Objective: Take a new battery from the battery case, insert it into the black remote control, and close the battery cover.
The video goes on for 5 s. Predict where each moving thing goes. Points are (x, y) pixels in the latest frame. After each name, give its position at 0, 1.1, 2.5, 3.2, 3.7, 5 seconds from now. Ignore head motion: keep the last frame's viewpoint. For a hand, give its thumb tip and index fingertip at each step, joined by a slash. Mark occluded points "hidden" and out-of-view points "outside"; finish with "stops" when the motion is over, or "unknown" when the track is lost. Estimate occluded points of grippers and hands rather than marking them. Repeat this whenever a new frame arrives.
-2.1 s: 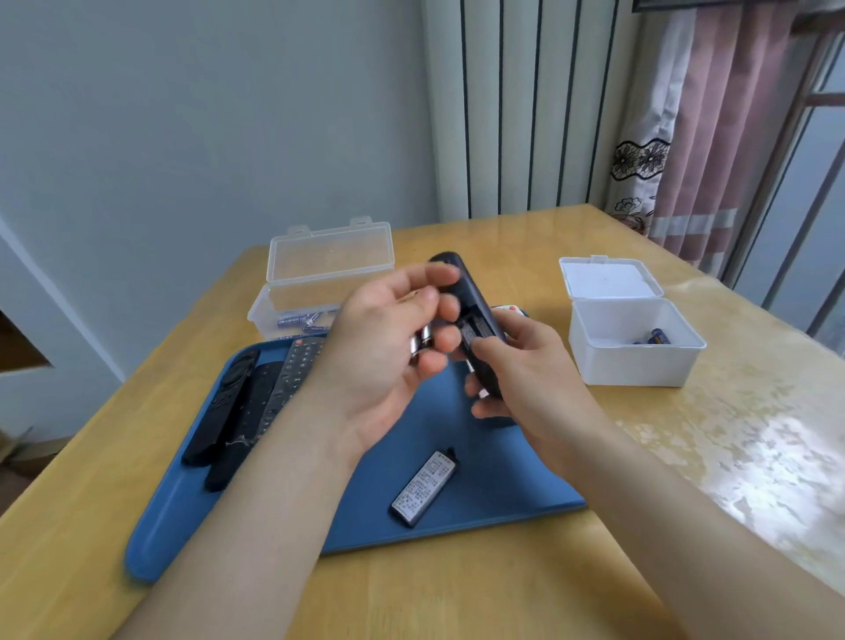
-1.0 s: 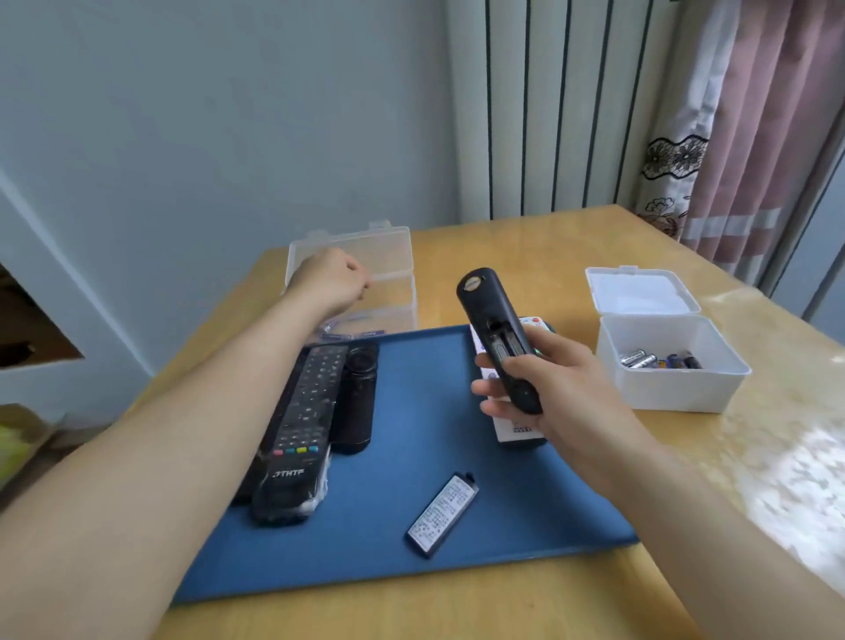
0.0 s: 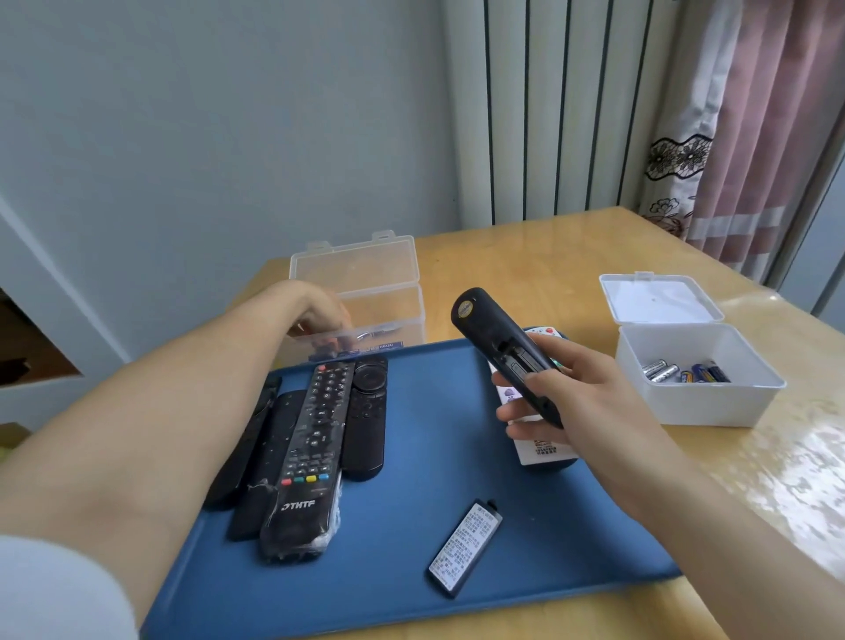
black remote with grey button face: (508, 354) (513, 348) (485, 359) (478, 370) (488, 366) (460, 382)
blue AAA battery: hidden (407, 309) (449, 430) (463, 480) (456, 428) (488, 409)
left hand: (348, 351)/(342, 353) (397, 319)/(401, 326) (484, 434)/(489, 451) (440, 423)/(455, 428) (462, 410)/(457, 399) (504, 412)/(500, 388)
right hand: (531, 380)/(493, 347) (535, 372)/(503, 341) (461, 411)/(475, 349) (457, 415)/(466, 366) (511, 366)/(480, 352) (492, 369)/(450, 382)

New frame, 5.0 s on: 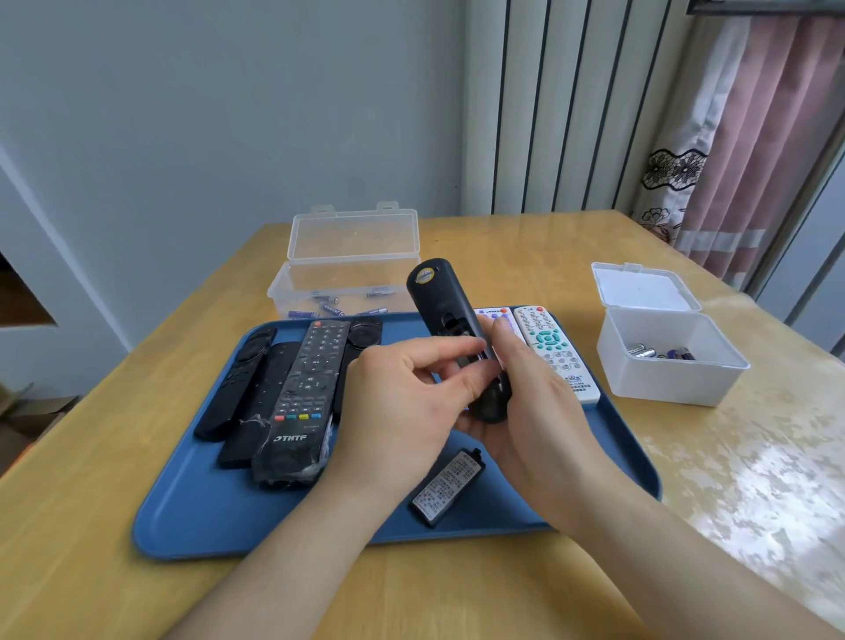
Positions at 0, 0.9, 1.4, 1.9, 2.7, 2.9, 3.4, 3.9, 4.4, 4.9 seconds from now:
black remote with grey button face: (458, 333) (457, 325) (452, 336) (459, 331) (461, 327) (457, 325) (460, 326) (468, 323) (437, 319) (439, 337)
blue AAA battery: (483, 356) (481, 362) (475, 344) (481, 337) (482, 351) (479, 354) (481, 350) (483, 331) (489, 334) (495, 336)
blue AAA battery: hidden hidden (377, 369) (396, 329) (435, 337) (441, 336) (465, 346) (472, 335) (454, 359) (451, 369)
left hand: (498, 360)/(496, 337) (480, 344)/(488, 328) (411, 362)/(411, 315) (405, 328)/(411, 294) (456, 324)/(460, 322) (457, 340)/(452, 321) (455, 340)/(457, 314) (432, 365)/(459, 337) (443, 320)/(452, 334) (442, 342)/(451, 342)
right hand: (490, 324)/(449, 332) (473, 320)/(438, 318) (478, 355)/(435, 332) (471, 345)/(443, 322) (491, 317)/(448, 318) (490, 320)/(448, 306) (489, 317)/(452, 304) (476, 341)/(453, 322) (452, 344)/(429, 306) (449, 363)/(422, 327)

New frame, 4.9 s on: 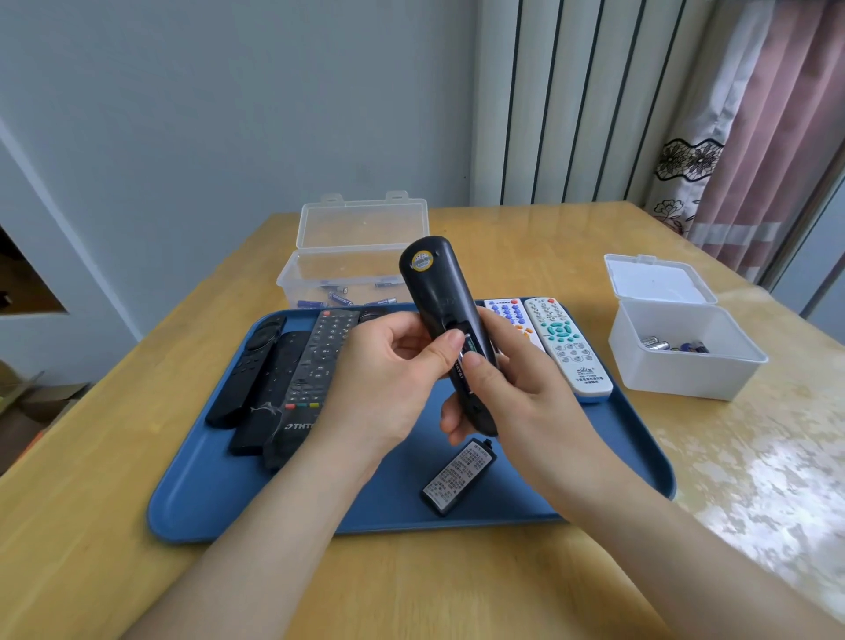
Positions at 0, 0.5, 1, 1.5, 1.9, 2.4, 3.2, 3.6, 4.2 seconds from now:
black remote with grey button face: (452, 327) (494, 320) (495, 318) (475, 321) (477, 324) (481, 323) (489, 301) (486, 300) (492, 306)
battery cover with white label: (458, 476) (458, 480) (480, 367) (474, 351) (479, 355) (486, 356) (474, 350) (480, 348) (472, 338)
blue AAA battery: (463, 359) (500, 332) (495, 340) hidden hidden hidden hidden hidden (491, 327)
left hand: (454, 332)/(463, 332) (505, 466)/(495, 425) (483, 340)/(469, 317) (474, 329)/(468, 295) (479, 340)/(476, 290) (489, 345)/(479, 291) (475, 332)/(477, 311) (478, 327)/(480, 288) (472, 331)/(456, 292)
right hand: (461, 353)/(434, 316) (501, 332)/(484, 300) (511, 304)/(466, 316) (491, 308)/(442, 318) (500, 306)/(445, 321) (500, 309)/(456, 310) (511, 303)/(476, 274) (507, 305)/(473, 275) (512, 308)/(476, 280)

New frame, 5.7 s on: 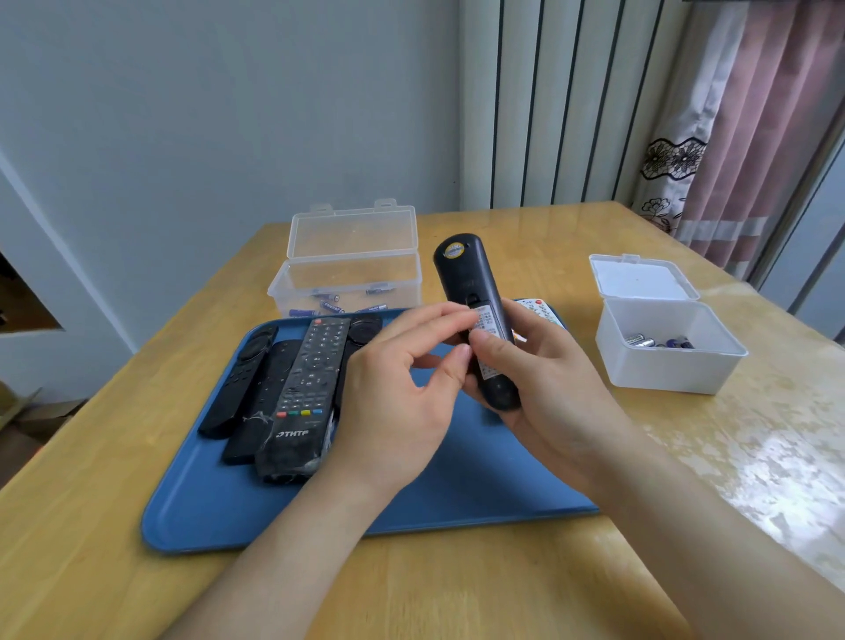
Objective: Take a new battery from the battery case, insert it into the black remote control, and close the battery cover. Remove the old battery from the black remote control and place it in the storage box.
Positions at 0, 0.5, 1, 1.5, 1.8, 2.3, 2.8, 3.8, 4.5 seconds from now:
black remote with grey button face: (477, 318) (461, 336) (464, 355) (465, 346) (459, 322) (459, 322) (459, 322) (459, 322) hidden
slim black remote: (358, 362) (358, 362) (358, 362) (362, 339) (375, 342) (418, 297) (451, 314) (434, 333) (481, 318)
long black battery cover: hidden hidden hidden hidden hidden (422, 346) (451, 366) (432, 382) (474, 361)
left hand: (461, 343)/(480, 309) (464, 359)/(452, 324) (474, 405)/(480, 356) (383, 377)/(368, 364) (403, 385)/(377, 362) (419, 330)/(422, 307) (456, 339)/(449, 327) (431, 325)/(424, 356) (501, 419)/(475, 310)
right hand: (471, 335)/(450, 311) (444, 392)/(449, 334) (460, 407)/(452, 384) (440, 394)/(467, 340) (423, 391)/(422, 346) (437, 291)/(399, 309) (455, 304)/(415, 325) (434, 322)/(398, 333) (490, 302)/(455, 306)

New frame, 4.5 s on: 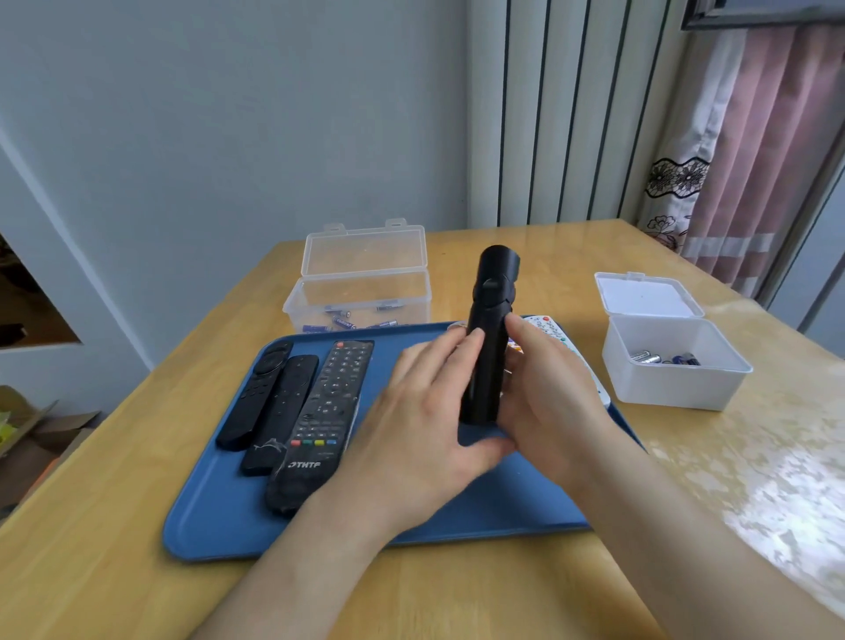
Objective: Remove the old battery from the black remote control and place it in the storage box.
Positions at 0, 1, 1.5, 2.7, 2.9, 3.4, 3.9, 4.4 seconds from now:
slim black remote: (490, 335) (494, 333) (478, 336) (469, 341) (470, 341) (482, 323) (483, 304) (493, 323)
long black battery cover: (483, 376) (447, 480) (472, 491) (473, 498) stops
left hand: (509, 434)/(484, 327) (415, 432)/(409, 442) (448, 437)/(468, 444) (477, 401)/(479, 356) (474, 392)/(477, 361) (483, 382)/(491, 356) (447, 340)/(444, 338) (453, 355)/(451, 335)
right hand: (498, 319)/(465, 323) (506, 319)/(473, 313) (489, 322)/(449, 320) (475, 329)/(438, 332) (476, 329)/(441, 332) (484, 312)/(466, 332) (454, 336)/(448, 291) (449, 360)/(435, 316)

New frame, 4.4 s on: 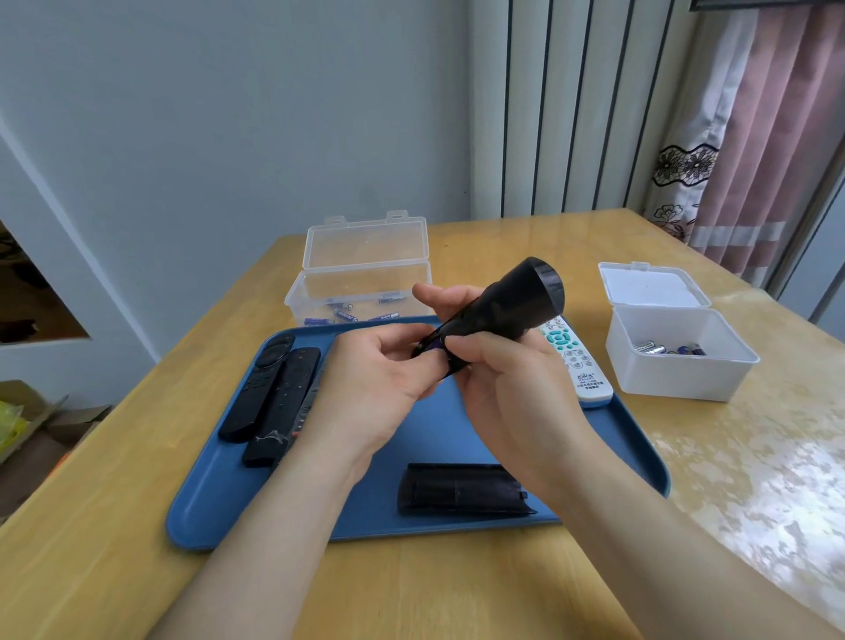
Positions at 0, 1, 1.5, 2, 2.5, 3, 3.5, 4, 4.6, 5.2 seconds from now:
slim black remote: (491, 314) (504, 293) (454, 356) (460, 371) (456, 335) (463, 336) (477, 343) (471, 341) (473, 343) (481, 368)
left hand: (452, 346)/(450, 326) (425, 338)/(444, 315) (444, 372)/(462, 296) (484, 351)/(457, 315) (482, 347)/(481, 290) (486, 351)/(474, 273) (486, 361)/(477, 291) (494, 362)/(474, 287) (493, 363)/(474, 290) (437, 321)/(435, 260)
right hand: (447, 351)/(433, 307) (479, 310)/(478, 288) (453, 349)/(431, 325) (466, 318)/(455, 301) (482, 284)/(463, 290) (493, 296)/(484, 298) (490, 365)/(473, 322) (496, 308)/(481, 312) (503, 311)/(484, 308) (465, 298)/(432, 288)

